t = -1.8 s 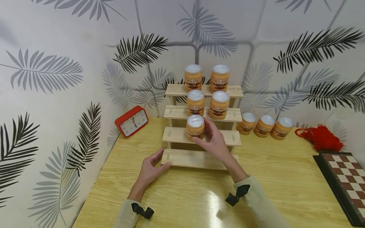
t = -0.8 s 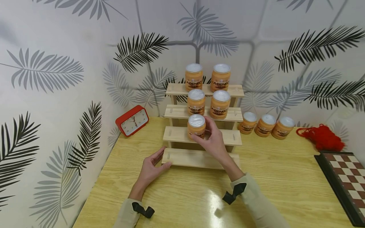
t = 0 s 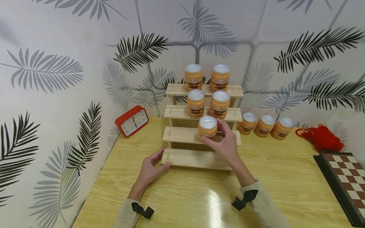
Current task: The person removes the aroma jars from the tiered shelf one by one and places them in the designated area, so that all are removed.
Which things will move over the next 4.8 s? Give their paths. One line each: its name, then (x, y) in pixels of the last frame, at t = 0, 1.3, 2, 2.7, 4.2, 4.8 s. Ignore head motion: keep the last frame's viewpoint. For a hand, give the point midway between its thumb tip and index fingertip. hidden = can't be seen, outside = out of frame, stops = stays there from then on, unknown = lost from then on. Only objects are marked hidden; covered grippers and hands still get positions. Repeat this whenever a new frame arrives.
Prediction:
orange aroma jar with silver lid: (208, 129) (252, 126) (257, 130) (251, 136) stops
right hand: (206, 127) (247, 124) (251, 129) (247, 134) (247, 133) (255, 126)

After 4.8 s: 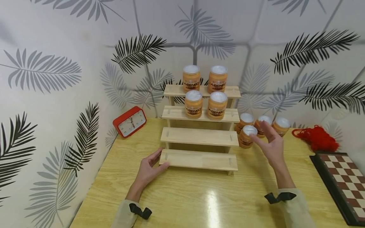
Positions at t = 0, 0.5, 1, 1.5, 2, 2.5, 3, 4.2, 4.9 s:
orange aroma jar with silver lid: (217, 106) (217, 106) (217, 106) (217, 106) (217, 105) (217, 105) (217, 105) (235, 110) (254, 115)
right hand: (252, 127) (243, 118) (233, 113) (223, 108) (216, 106) (213, 105) (214, 104) (231, 109) (248, 113)

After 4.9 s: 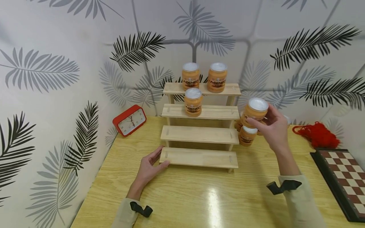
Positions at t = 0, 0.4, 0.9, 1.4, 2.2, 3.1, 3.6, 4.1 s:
orange aroma jar with silver lid: (254, 112) (262, 119) (272, 124) (274, 134) (268, 139) stops
right hand: (248, 111) (256, 116) (265, 121) (267, 130) (262, 135) (261, 133) (268, 131) (274, 124)

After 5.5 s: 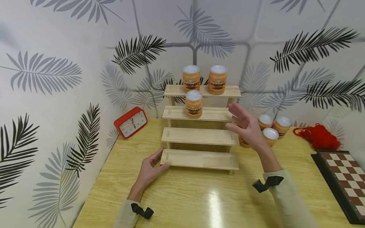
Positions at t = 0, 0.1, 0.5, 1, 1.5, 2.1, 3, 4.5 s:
orange aroma jar with silver lid: (194, 104) (194, 104) (194, 104) (194, 104) (194, 103) (194, 104) (196, 104) (234, 108)
right hand: (228, 114) (224, 113) (212, 109) (200, 106) (194, 103) (193, 102) (194, 103) (229, 108)

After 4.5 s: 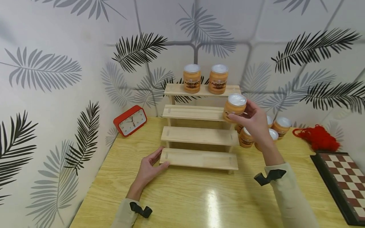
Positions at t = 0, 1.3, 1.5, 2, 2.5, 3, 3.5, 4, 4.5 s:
orange aroma jar with silver lid: (234, 108) (278, 123) (283, 126) (293, 134) (292, 142) (288, 145) (287, 143) (287, 143) (289, 141)
right hand: (230, 108) (269, 120) (274, 123) (285, 130) (283, 137) (280, 139) (279, 138) (281, 137) (291, 133)

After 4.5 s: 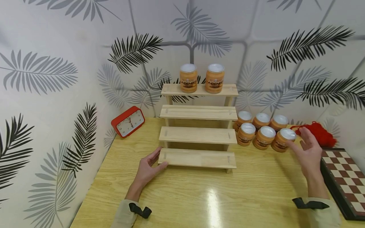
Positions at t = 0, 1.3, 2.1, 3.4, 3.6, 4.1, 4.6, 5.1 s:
orange aroma jar with silver lid: (214, 79) (214, 79) (214, 79) (215, 78) (215, 79) (217, 80) (223, 84) (232, 94)
right hand: (288, 131) (252, 104) (230, 85) (211, 79) (212, 79) (214, 81) (219, 85) (228, 94)

